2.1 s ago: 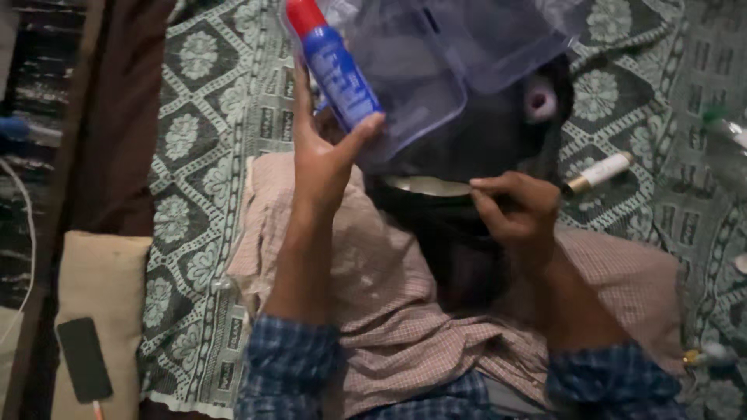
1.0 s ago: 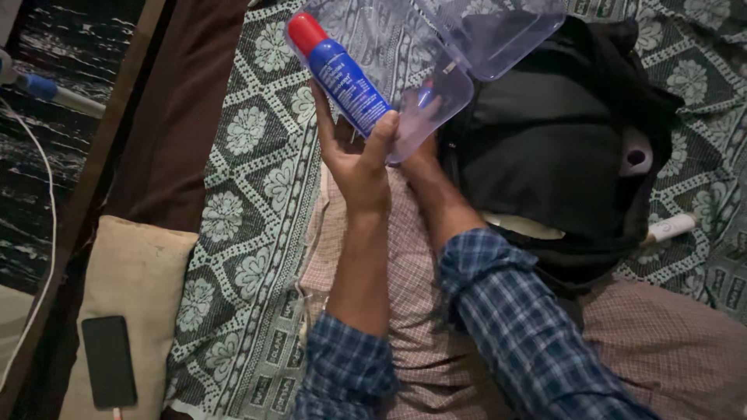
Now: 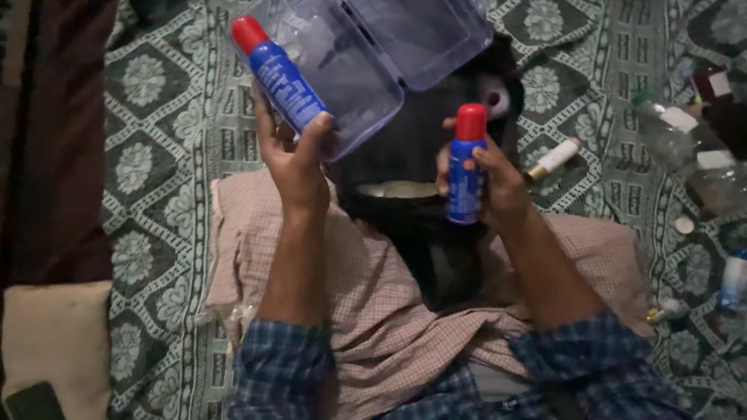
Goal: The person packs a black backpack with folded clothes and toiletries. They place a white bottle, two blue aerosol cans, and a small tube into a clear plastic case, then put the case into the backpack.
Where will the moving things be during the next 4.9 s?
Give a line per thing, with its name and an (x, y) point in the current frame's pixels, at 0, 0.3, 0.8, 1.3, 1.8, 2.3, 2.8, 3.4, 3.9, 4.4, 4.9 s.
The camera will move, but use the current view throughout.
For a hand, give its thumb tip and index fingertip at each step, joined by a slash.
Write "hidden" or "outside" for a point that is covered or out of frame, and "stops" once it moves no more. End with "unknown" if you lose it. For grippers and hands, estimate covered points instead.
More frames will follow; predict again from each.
clear plastic hinged case: (364, 56) (450, 84) (472, 112) (477, 111) (477, 111) (468, 134) (468, 119) (462, 113) stops
blue aerosol can with red cap: (281, 79) (368, 100) (403, 113) (405, 110) (405, 110) (405, 128) (400, 120) stops
blue aerosol can with red cap: (467, 163) (531, 167) (662, 144) (493, 186) (473, 161) (448, 128) (429, 119) (423, 115) (422, 114) (440, 110) (446, 111)
left hand: (325, 120)/(262, 77) (392, 145)/(341, 93) (416, 159)/(362, 101) (486, 216)/(485, 199) (456, 183)/(482, 176) (434, 176)/(394, 89) (427, 180)/(383, 89) (423, 178)/(390, 88) (422, 178)/(411, 99) (425, 180)/(407, 99) (429, 180)/(409, 99)
right hand: (481, 152)/(452, 127) (549, 129)/(522, 125) (735, 131)/(692, 100) (496, 162)/(512, 132) (453, 204)/(473, 146) (451, 158)/(469, 95) (441, 178)/(436, 123) (438, 173)/(428, 126) (441, 171)/(431, 116) (466, 160)/(454, 114) (444, 164)/(446, 131)

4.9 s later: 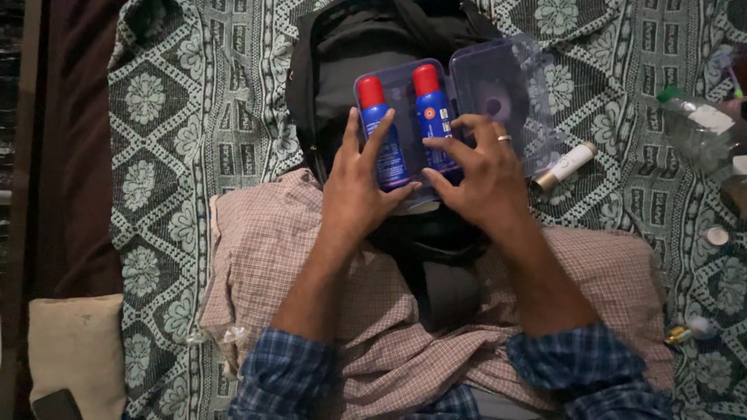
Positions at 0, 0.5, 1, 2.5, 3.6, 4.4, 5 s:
white bottle with gold cap: (565, 166) (565, 166) (565, 166) (488, 247) (489, 228) (413, 171) (415, 192)
left hand: (416, 191)/(389, 110) (417, 199)/(367, 102) (485, 237)/(482, 234) (495, 215)/(527, 211) (476, 227)/(489, 221) (406, 165)/(383, 104) (410, 167)/(394, 134)
right hand: (429, 175)/(430, 141) (552, 109)/(571, 80) (642, 158)/(636, 168) (521, 211)/(473, 208) (517, 226)/(483, 231) (421, 232)/(424, 201) (428, 249)/(431, 227)

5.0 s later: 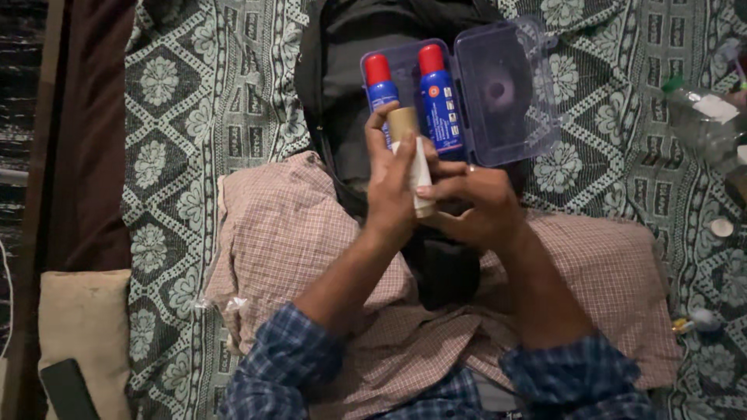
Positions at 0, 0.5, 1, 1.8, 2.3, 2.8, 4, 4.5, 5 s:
blue aerosol can with red cap: (383, 100) (383, 100) (383, 100) (383, 100) (383, 100) (387, 115) stops
white bottle with gold cap: (412, 163) (425, 167) (445, 192) (464, 164) (467, 126) (413, 116) (410, 96) stops
left hand: (406, 134)/(392, 106) (420, 136)/(404, 117) (478, 191)/(456, 174) (460, 179)/(473, 119) (374, 112)/(349, 69) (385, 128)/(366, 84) (390, 130)/(362, 85) (382, 123)/(363, 86) (380, 120)/(360, 85)
right hand: (422, 213)/(425, 190) (452, 214)/(438, 167) (472, 169)/(436, 174) (453, 193)/(448, 153) (465, 142)/(499, 122) (409, 165)/(407, 140) (417, 159)/(420, 120) (415, 172)/(424, 124) (413, 176)/(425, 124)

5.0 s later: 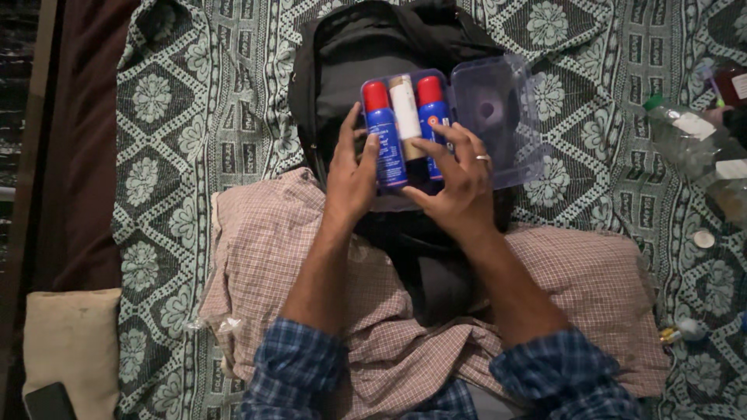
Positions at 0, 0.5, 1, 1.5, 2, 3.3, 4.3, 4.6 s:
small white jar with blue lid: (689, 328) (689, 328) (689, 328) (689, 328) (689, 328) (514, 179) (433, 172) (430, 197)
left hand: (375, 138)/(355, 104) (372, 141)/(357, 104) (381, 128)/(354, 88) (615, 308)/(642, 291) outside (508, 202)/(527, 144) (417, 170)/(425, 154) (413, 171)/(422, 161)
right hand: (409, 193)/(419, 143) (420, 170)/(423, 126) (469, 169)/(486, 131) (622, 285)/(644, 262) outside (551, 172)/(547, 156) (447, 178)/(448, 166) (424, 209)/(426, 178)

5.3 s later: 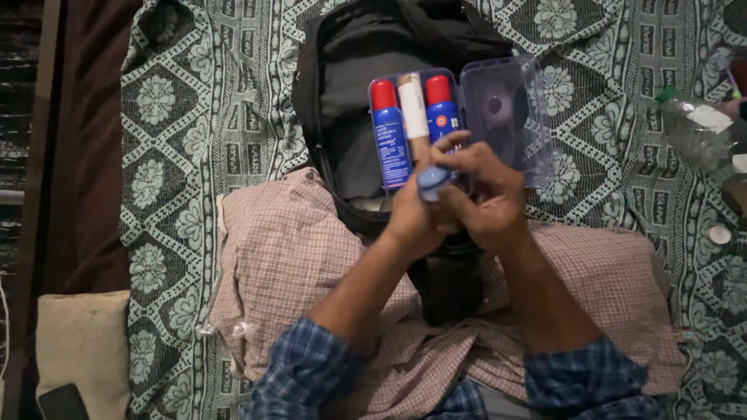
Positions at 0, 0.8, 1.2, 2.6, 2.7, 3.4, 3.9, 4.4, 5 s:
clear plastic hinged case: (461, 129) (461, 129) (461, 129) (469, 131) (470, 131) (464, 146) stops
blue aerosol can with red cap: (444, 123) (444, 123) (444, 123) (450, 128) (451, 128) (443, 141) stops
white bottle with gold cap: (413, 113) (413, 113) (413, 113) (419, 117) (420, 118) (416, 128) stops
small white jar with blue lid: (434, 183) (448, 171) (481, 146) (415, 200) (414, 201) (400, 204) (394, 205) (392, 204) (398, 204)
left hand: (414, 145)/(453, 136) (454, 185)/(445, 142) (412, 148)/(413, 126) (378, 150)/(368, 112) (379, 151)/(368, 115) (377, 179)/(368, 141) (372, 177)/(364, 145) (372, 176)/(366, 146) (373, 172)/(370, 148)
right hand: (440, 189)/(442, 159) (466, 158)/(464, 154) (493, 141)/(493, 118) (417, 195)/(420, 180) (421, 199)/(419, 185) (403, 220)/(392, 208) (400, 228)/(395, 210) (396, 233)/(384, 212) (465, 174)/(452, 159)

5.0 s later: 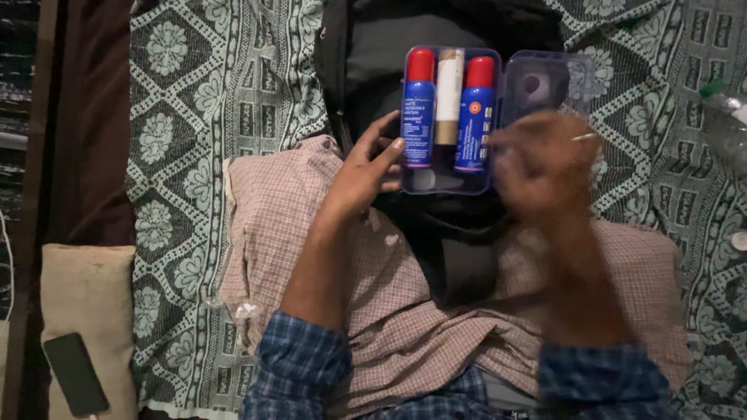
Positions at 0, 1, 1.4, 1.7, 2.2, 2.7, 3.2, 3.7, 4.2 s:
clear plastic hinged case: (498, 123) (576, 149) (578, 154) (567, 149) (569, 149) (581, 153) (563, 146) stops
blue aerosol can with red cap: (418, 107) (477, 129) (475, 135) (474, 132) (470, 133) (480, 136) (477, 141) (482, 145) (476, 139)
blue aerosol can with red cap: (475, 114) (552, 141) (549, 141) (545, 138) (544, 135) (555, 142) (549, 137) (551, 145) (546, 139)
white bottle with gold cap: (448, 97) (518, 115) (513, 121) (509, 118) (507, 116) (517, 121) (510, 122) stops
small white jar with blue lid: (421, 180) (475, 214) (472, 219) (473, 213) (477, 214) (481, 221) (494, 219) (500, 221) (538, 202)
left hand: (402, 143)/(398, 116) (455, 155)/(487, 137) (443, 149)/(491, 150) (445, 147)/(488, 152) (441, 150)/(483, 155) (453, 153)/(490, 152) (460, 163)/(481, 142) (462, 162)/(485, 139) (456, 154)/(490, 143)
right hand: (504, 154)/(493, 136) (649, 214)/(695, 185) (464, 260)/(478, 224) (460, 258)/(473, 223) (476, 258)/(491, 227) (474, 257)/(490, 223) (481, 225)/(517, 219) (476, 230)/(516, 210) (532, 234)/(544, 191)

